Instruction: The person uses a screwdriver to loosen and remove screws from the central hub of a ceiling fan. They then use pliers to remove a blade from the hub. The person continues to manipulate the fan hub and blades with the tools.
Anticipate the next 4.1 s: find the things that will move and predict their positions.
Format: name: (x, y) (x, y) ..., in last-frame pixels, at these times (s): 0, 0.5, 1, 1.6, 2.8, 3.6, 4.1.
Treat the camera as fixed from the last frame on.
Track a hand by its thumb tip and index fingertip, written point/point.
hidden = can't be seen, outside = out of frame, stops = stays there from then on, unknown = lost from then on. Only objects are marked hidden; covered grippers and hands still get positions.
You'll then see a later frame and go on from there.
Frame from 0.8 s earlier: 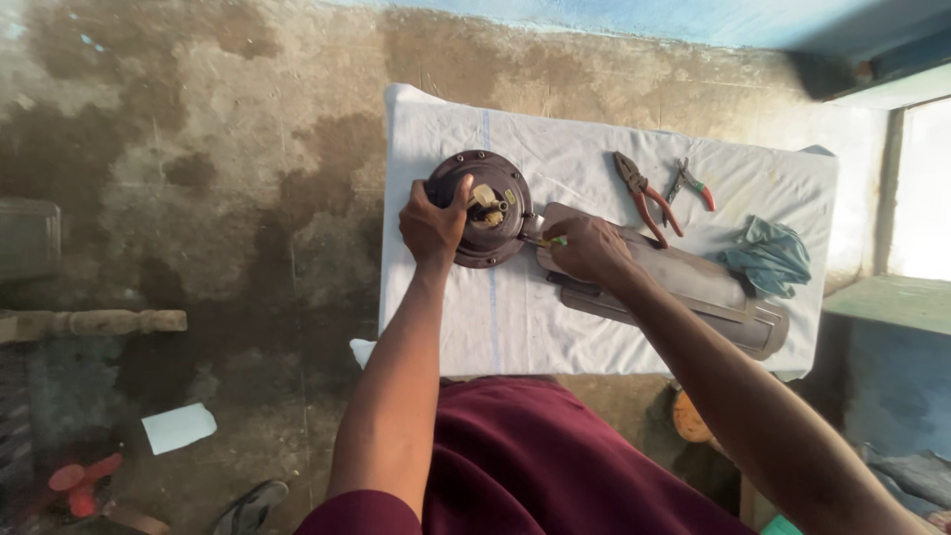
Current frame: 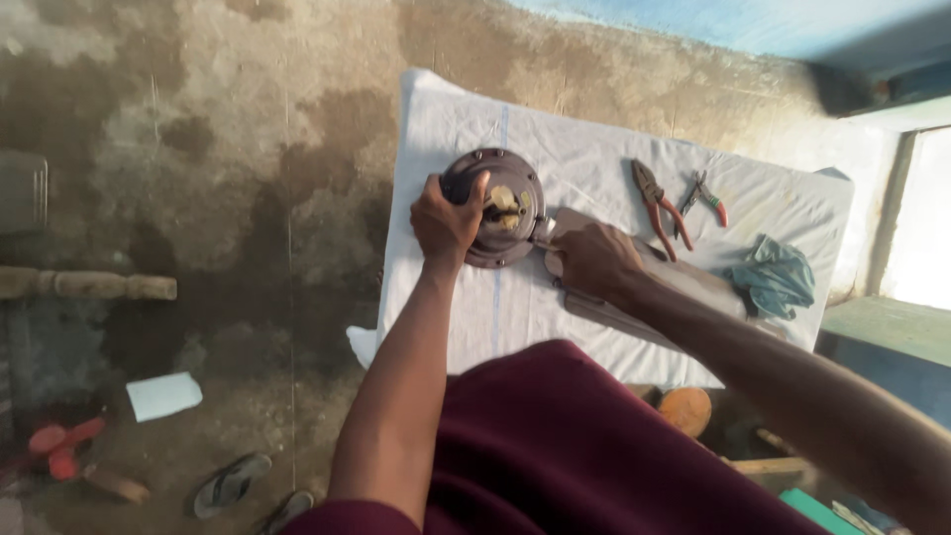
left hand: (487, 175)/(452, 192) (486, 174)/(453, 188) (488, 178)/(450, 183) (487, 177)/(442, 181) (487, 177)/(443, 183) (479, 176)/(434, 182) (478, 175)/(431, 178)
right hand: (568, 262)/(555, 256) (563, 235)/(573, 240) (562, 249)/(552, 243) (552, 254)/(565, 243) (562, 249)/(554, 244) (559, 247)/(564, 246) (564, 246)/(564, 244)

